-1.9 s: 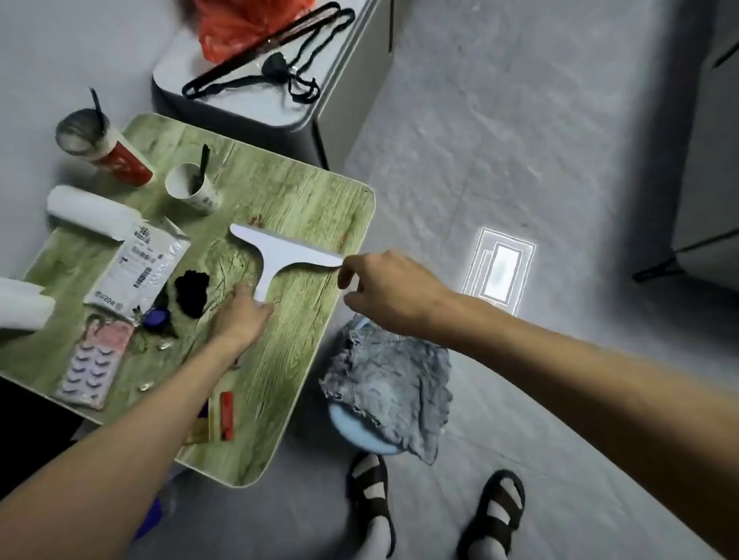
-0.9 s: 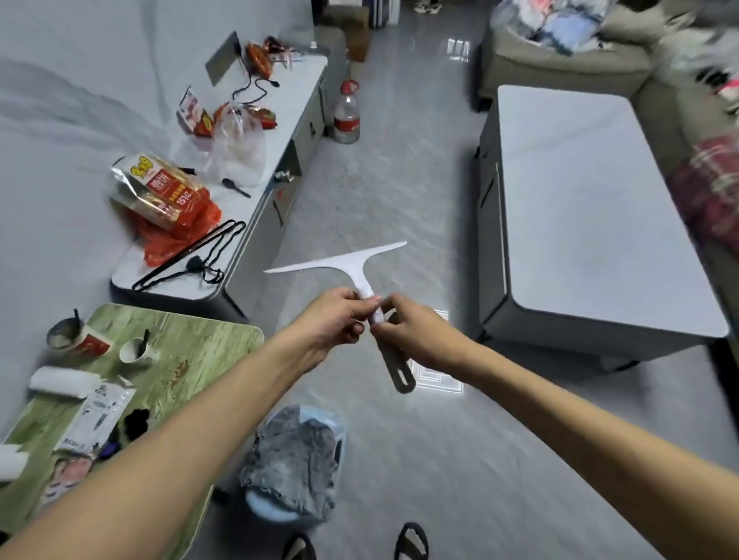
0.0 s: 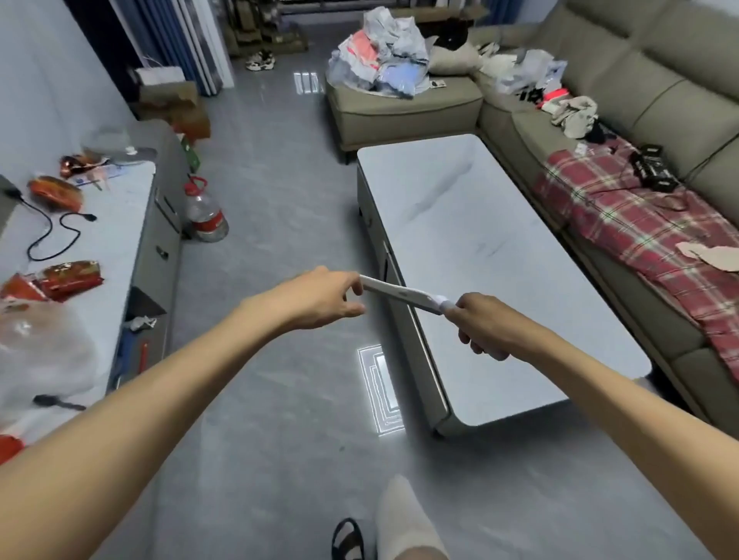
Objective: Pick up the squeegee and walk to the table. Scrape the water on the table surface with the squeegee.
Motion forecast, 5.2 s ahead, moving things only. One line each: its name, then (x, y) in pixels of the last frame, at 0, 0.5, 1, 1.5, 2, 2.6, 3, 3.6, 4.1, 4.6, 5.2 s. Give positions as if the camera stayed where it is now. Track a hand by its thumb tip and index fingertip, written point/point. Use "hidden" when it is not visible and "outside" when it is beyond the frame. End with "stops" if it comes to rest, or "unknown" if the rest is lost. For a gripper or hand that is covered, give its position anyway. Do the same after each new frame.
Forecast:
white squeegee: (425, 301) (401, 147) (407, 89) (445, 90) (460, 129) (472, 128) (472, 136) (461, 143) (449, 133) (460, 137) (419, 125)
left hand: (366, 299)/(361, 287) (368, 141)/(365, 142) (376, 73)/(374, 77) (408, 85)/(408, 86) (421, 142)/(423, 139) (423, 150)/(425, 151) (424, 150)/(427, 150) (422, 149)/(424, 151) (417, 139)/(418, 136) (409, 137)/(410, 137) (387, 135)/(388, 136)
right hand: (442, 296)/(463, 325) (412, 157)/(416, 171) (412, 96)/(411, 107) (444, 95)/(442, 101) (459, 129)/(464, 131) (470, 135)/(471, 137) (473, 138)/(476, 140) (459, 142)/(465, 145) (446, 138)/(451, 138) (454, 142)/(461, 143) (418, 129)/(422, 129)

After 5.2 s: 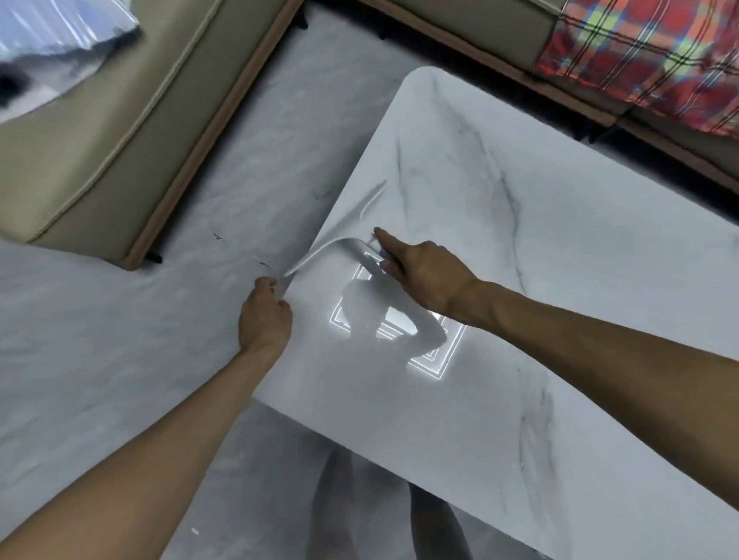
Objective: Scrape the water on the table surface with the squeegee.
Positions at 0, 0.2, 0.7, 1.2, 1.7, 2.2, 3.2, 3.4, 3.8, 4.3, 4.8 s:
white squeegee: (358, 232) (332, 274) (269, 395) (383, 364) (348, 414) (358, 465) (503, 454) (553, 419) (398, 460) (534, 353) (380, 362)
left hand: (274, 303)/(271, 287) (277, 343)/(265, 315) (214, 403)/(228, 392) (262, 395)/(268, 385) (278, 407)/(280, 383) (304, 405)/(303, 386) (367, 427)/(366, 402) (367, 432)/(369, 405) (330, 430)/(327, 411) (379, 417)/(355, 378) (348, 407)/(322, 369)
right hand: (379, 262)/(372, 232) (381, 296)/(360, 270) (320, 381)/(286, 370) (430, 367)/(404, 349) (398, 406)/(377, 399) (405, 444)/(386, 438) (542, 419)/(521, 418) (590, 391)/(565, 385) (430, 428)/(413, 417) (592, 353)/(569, 342) (420, 331)/(404, 327)

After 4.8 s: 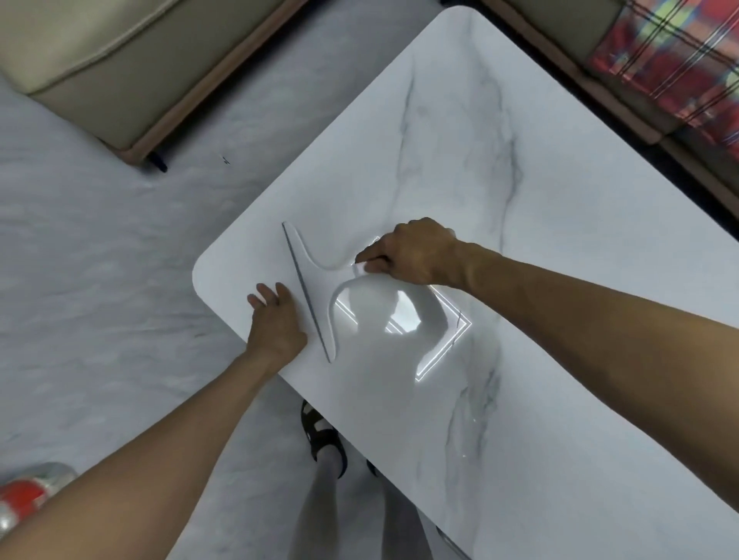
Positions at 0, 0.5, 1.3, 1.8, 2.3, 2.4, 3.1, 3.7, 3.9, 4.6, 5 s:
white squeegee: (326, 282) (488, 257) (561, 247) (585, 208) (655, 136) (652, 148) (735, 234) (693, 228) (607, 245) (631, 218) (540, 360)
left hand: (288, 329)/(273, 286) (345, 336)/(303, 270) (380, 318)/(353, 256) (461, 259)/(440, 214) (461, 261)/(437, 215) (460, 262)/(437, 215) (457, 264)/(433, 215) (432, 298)/(410, 266) (428, 297)/(407, 262) (390, 324)/(382, 285) (382, 344)/(376, 314)
right hand: (374, 259)/(362, 256) (549, 273)/(537, 267) (620, 287)/(603, 260) (613, 264)/(608, 237) (668, 165)/(665, 144) (657, 198)/(655, 176) (723, 274)/(722, 259) (686, 264)/(689, 245) (613, 291)/(614, 264) (622, 250)/(615, 241) (601, 429)/(579, 383)

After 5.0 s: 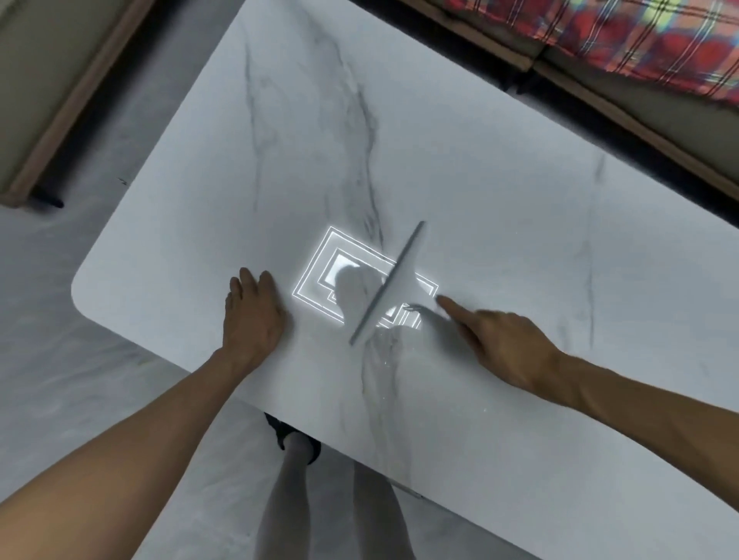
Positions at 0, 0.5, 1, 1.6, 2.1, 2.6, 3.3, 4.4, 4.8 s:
white squeegee: (409, 288) (342, 190) (410, 366) (355, 400) (344, 477) (523, 458) (578, 452) (524, 409) (389, 385)
left hand: (271, 313)/(262, 287) (244, 352)/(237, 323) (253, 382)/(255, 366) (262, 412)/(269, 418) (292, 429)/(297, 405) (377, 458)/(377, 419) (390, 457)/(377, 405) (369, 382)/(358, 354) (328, 375)/(312, 340)
right hand: (470, 334)/(446, 299) (371, 225)/(363, 197) (465, 392)/(439, 361) (420, 411)/(401, 390) (395, 477)/(374, 453) (581, 472)/(551, 445) (641, 455)/(607, 433) (577, 419)/(547, 396) (444, 372)/(424, 358)

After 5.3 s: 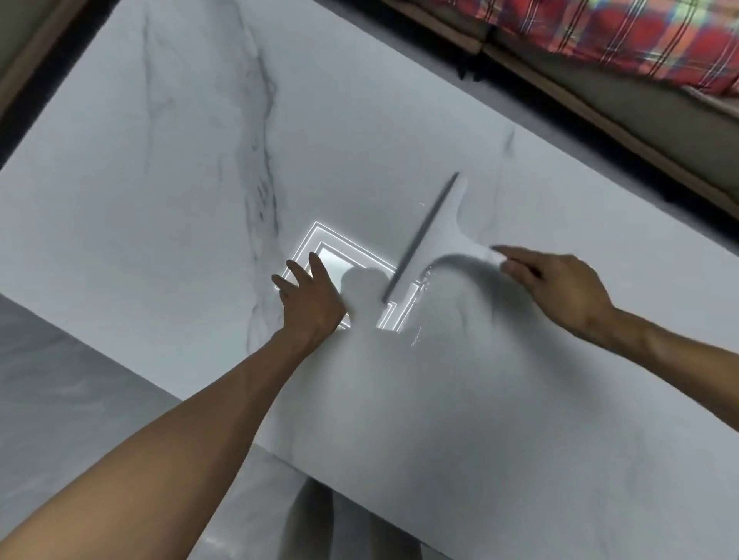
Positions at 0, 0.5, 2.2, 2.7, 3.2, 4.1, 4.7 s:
white squeegee: (448, 240) (458, 221) (573, 271) (551, 241) (657, 201) (456, 243) (587, 172)
left hand: (320, 293)/(308, 259) (306, 311)/(311, 301) unknown
right hand: (506, 258)/(493, 245) (506, 265)/(495, 242) (601, 317)/(603, 286) (572, 306)/(576, 274) (652, 228)/(642, 223) (492, 300)/(487, 264) (594, 202)/(589, 191)

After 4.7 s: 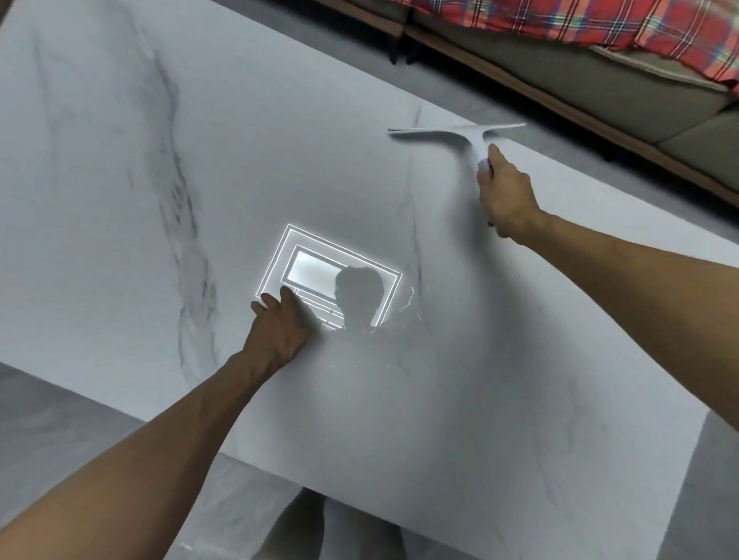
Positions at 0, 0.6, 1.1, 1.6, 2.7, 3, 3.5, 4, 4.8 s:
white squeegee: (475, 136) (433, 347) (364, 260) (382, 427) (341, 468) (315, 487) (460, 470) (466, 494) (511, 512)
left hand: (296, 329)/(283, 292) (266, 386)/(275, 365) (226, 448)/(232, 411) (235, 448)/(228, 469) (251, 460)/(243, 438) (288, 484)/(282, 459) (365, 487)/(350, 446) (372, 461)/(342, 431) (413, 506)/(403, 477)
right hand: (483, 165)/(483, 155) (479, 404)/(470, 365) (379, 291)/(378, 264) (443, 468)/(423, 428) (404, 484)/(381, 454) (377, 484)/(353, 462) (522, 472)/(493, 447) (523, 475)/(493, 463) (564, 487)/(535, 476)

